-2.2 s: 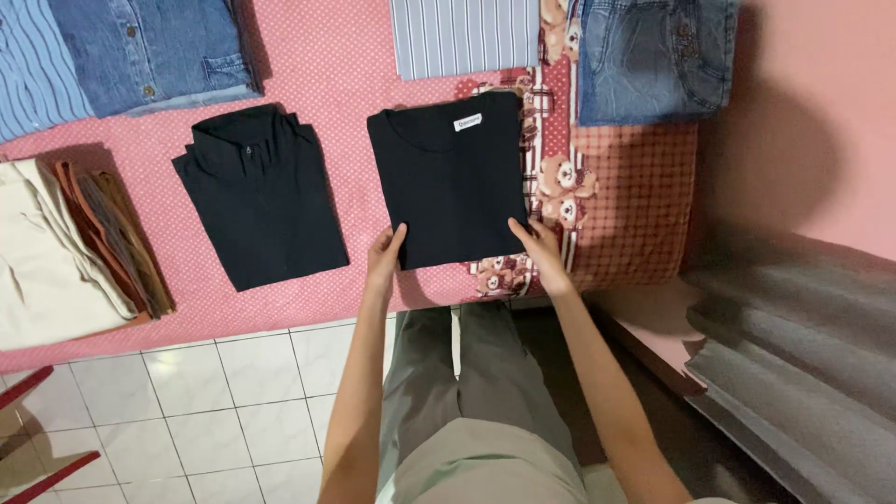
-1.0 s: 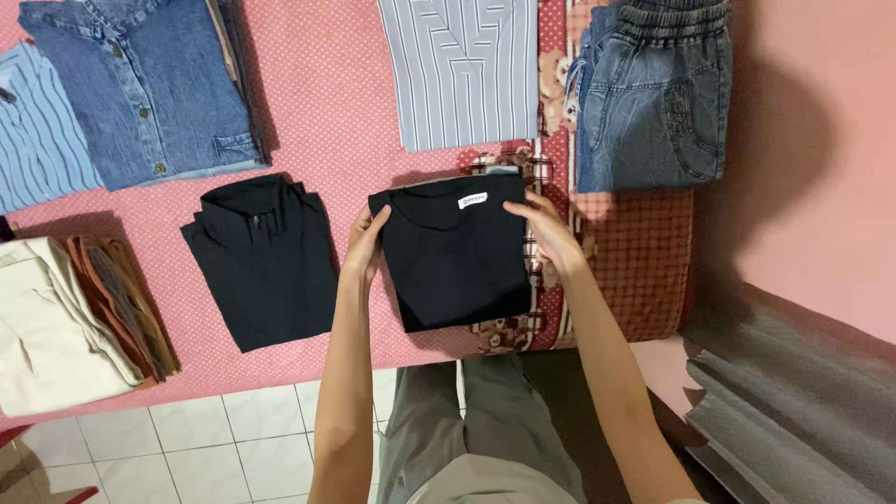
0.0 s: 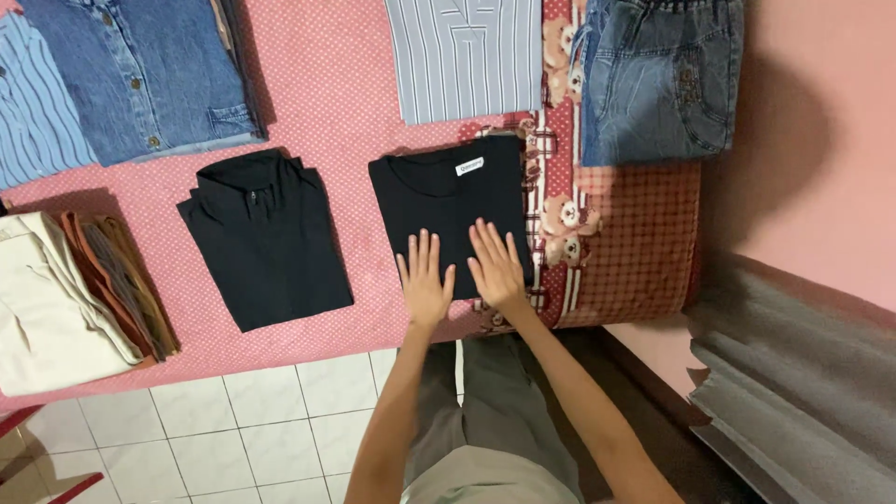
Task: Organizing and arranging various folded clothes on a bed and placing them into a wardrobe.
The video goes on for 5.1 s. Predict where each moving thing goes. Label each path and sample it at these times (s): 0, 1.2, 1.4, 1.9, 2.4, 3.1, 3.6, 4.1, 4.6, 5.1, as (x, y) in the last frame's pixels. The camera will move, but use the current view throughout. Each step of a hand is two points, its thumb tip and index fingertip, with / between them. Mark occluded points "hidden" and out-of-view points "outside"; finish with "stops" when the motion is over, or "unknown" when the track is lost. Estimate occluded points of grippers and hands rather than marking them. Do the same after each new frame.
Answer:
left hand: (452, 266)/(432, 235) (448, 193)/(427, 158) (442, 186)/(423, 156) (431, 193)/(379, 177) (410, 250)/(395, 252) (393, 213)/(401, 221) (398, 187)/(384, 167) (446, 159)/(441, 159) (424, 201)/(395, 169) (401, 273)/(390, 264)
right hand: (470, 259)/(475, 225) (467, 189)/(465, 162) (466, 187)/(465, 159) (476, 189)/(494, 155) (509, 222)/(529, 214) (514, 198)/(523, 199) (493, 175)/(499, 154) (458, 157)/(462, 158) (482, 201)/(498, 166) (505, 253)/(506, 247)

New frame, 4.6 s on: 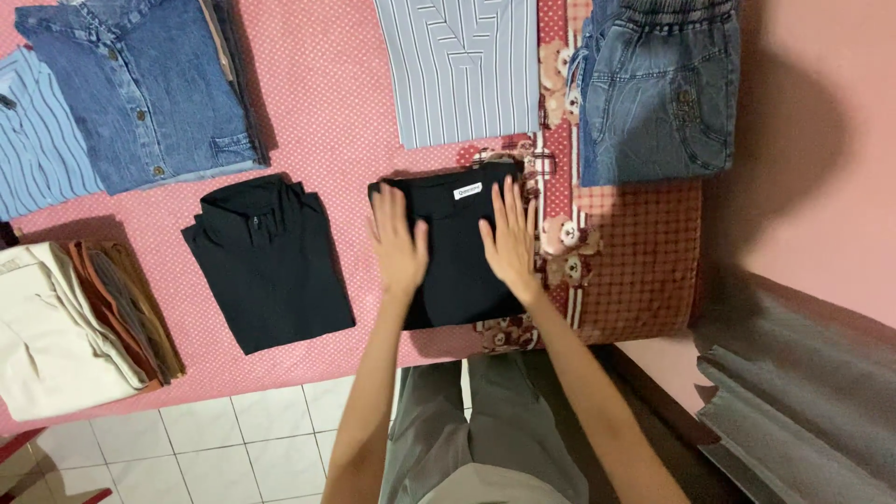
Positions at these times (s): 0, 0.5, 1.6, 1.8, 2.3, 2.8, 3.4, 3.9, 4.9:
folded shirt stack with black ribbed top: (452, 248) (443, 233) (450, 227) (451, 230) (454, 225) (458, 220) (404, 307) (389, 397) outside
left hand: (423, 219)/(394, 189) (403, 288)/(393, 279) (421, 274)/(448, 264) (427, 263)/(455, 253) (424, 220)/(459, 204) (323, 232)/(372, 205) (212, 316)/(273, 288) (196, 390)/(261, 366) outside
right hand: (481, 218)/(497, 183) (506, 268)/(508, 260) (489, 286)/(482, 284) (485, 288)/(475, 294) (490, 313)/(479, 307) (554, 269)/(525, 246) (537, 359)/(505, 318) (535, 458)/(503, 410) outside

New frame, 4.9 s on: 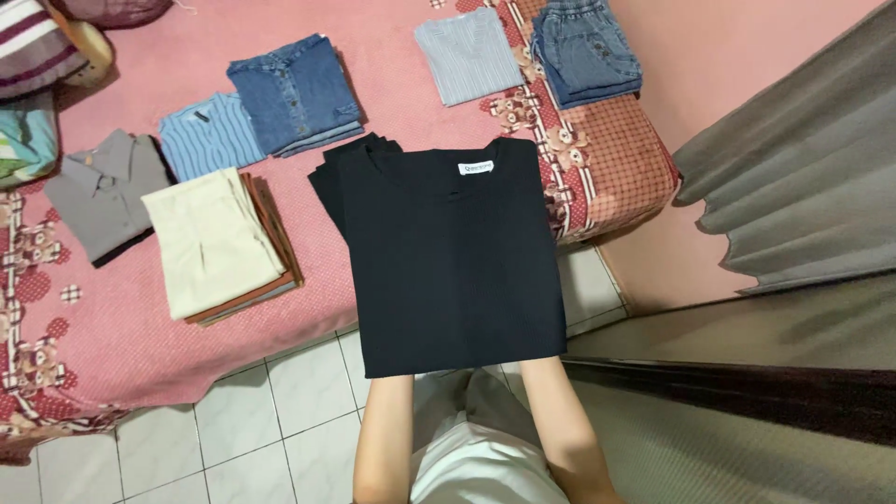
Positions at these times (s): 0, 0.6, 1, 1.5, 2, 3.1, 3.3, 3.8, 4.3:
folded shirt stack with black ribbed top: (454, 256) (394, 333) (442, 385) outside outside outside outside outside outside
left hand: (331, 295)/(371, 269) (262, 332)/(315, 308) (313, 337)/(369, 326) (469, 448)/(541, 455) outside outside outside outside outside
right hand: (576, 266)/(538, 257) (535, 357)/(495, 332) (586, 469)/(548, 421) outside outside outside outside outside outside

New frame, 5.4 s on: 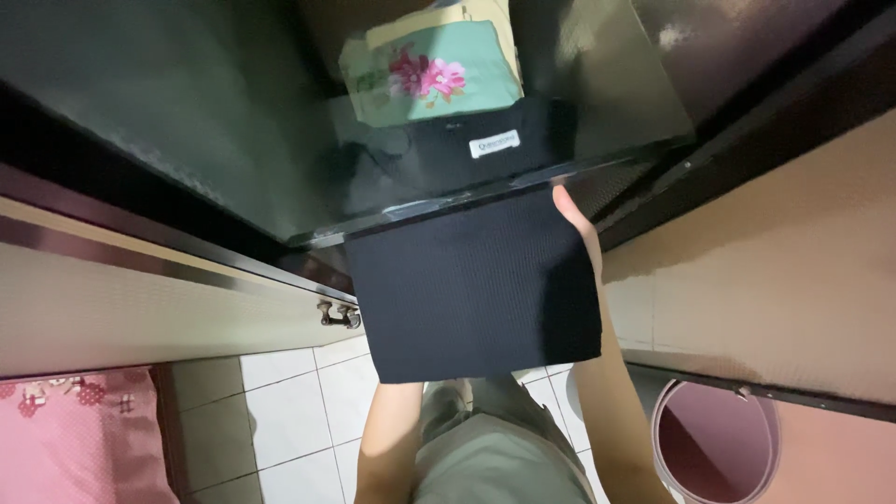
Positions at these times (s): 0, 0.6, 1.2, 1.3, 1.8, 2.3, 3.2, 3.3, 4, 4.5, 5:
folded shirt stack with black ribbed top: (466, 244) (449, 227) (403, 232) (396, 224) (389, 223) (452, 264) (768, 159) (764, 156) (604, 161) (436, 209) (409, 235)
left hand: (401, 285)/(418, 271) (387, 311)/(401, 298) (291, 368)/(368, 331) (275, 378)/(382, 362) (251, 391)/(340, 372) outside/(453, 438) (650, 273)/(696, 262) (651, 283)/(691, 266) (462, 284)/(468, 240) (322, 219)/(310, 185) (300, 231)/(296, 231)
right hand: (561, 191)/(527, 200) (553, 177)/(519, 187) (495, 162)/(461, 174) (490, 168)/(451, 181) (489, 180)/(445, 194) (588, 208)/(572, 258) (825, 255)/(851, 199) (811, 237)/(830, 194) (698, 280)/(725, 235) (528, 272)/(551, 227) (498, 241)/(503, 195)

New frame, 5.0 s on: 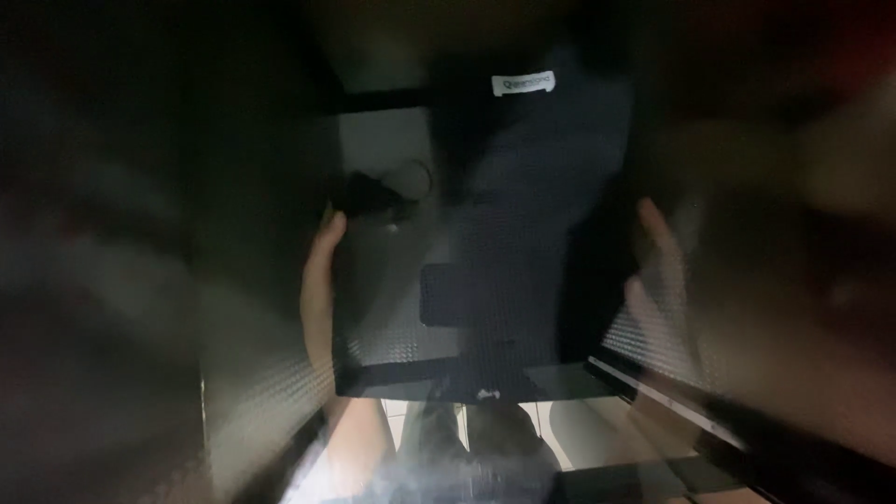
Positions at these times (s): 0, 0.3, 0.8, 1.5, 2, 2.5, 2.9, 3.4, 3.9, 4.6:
folded shirt stack with black ribbed top: (479, 231) (478, 228) (470, 235) (465, 231) (452, 244) (453, 259) (444, 261) (465, 249) stops
left hand: (333, 215)/(338, 202) (315, 240)/(327, 230) (335, 275)/(339, 256) (328, 254)/(330, 244) (319, 224)/(303, 201) (342, 230)/(289, 170) (338, 223)/(295, 171) (418, 225)/(399, 156) (416, 228)/(373, 160) (429, 289)/(392, 213)
right hand: (615, 267)/(638, 194) (608, 228)/(638, 156) (584, 238)/(614, 158) (578, 243)/(601, 149) (569, 226)/(596, 153) (557, 212)/(581, 138) (558, 206)/(597, 130) (547, 206)/(544, 141) (549, 204)/(551, 137) (543, 187)/(543, 113)

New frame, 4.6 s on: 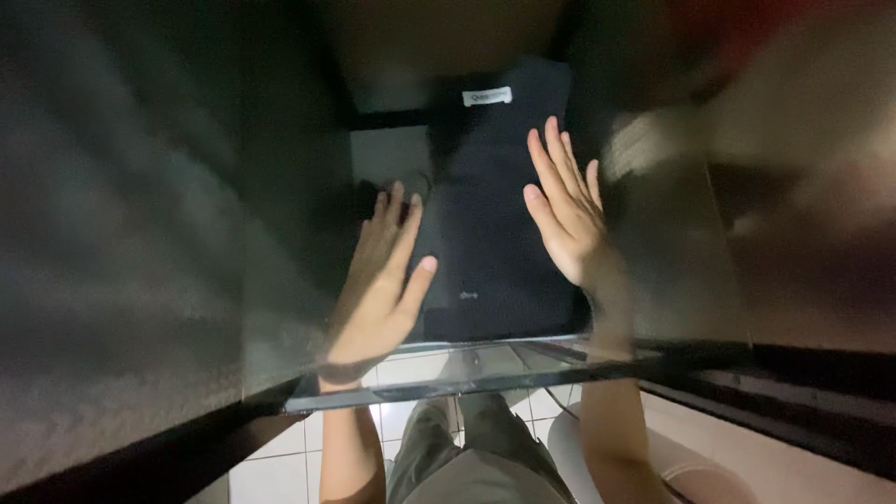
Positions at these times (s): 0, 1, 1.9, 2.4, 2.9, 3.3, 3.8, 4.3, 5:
left hand: (432, 257)/(410, 195) (745, 289)/(741, 198) (711, 278)/(738, 237) (661, 316)/(666, 278) (642, 456)/(638, 414) outside/(578, 496) outside outside outside
right hand: (531, 191)/(536, 134) (812, 246)/(826, 191) (756, 277)/(788, 239) (704, 315)/(758, 277) (674, 424)/(716, 380) outside/(648, 460) outside outside outside

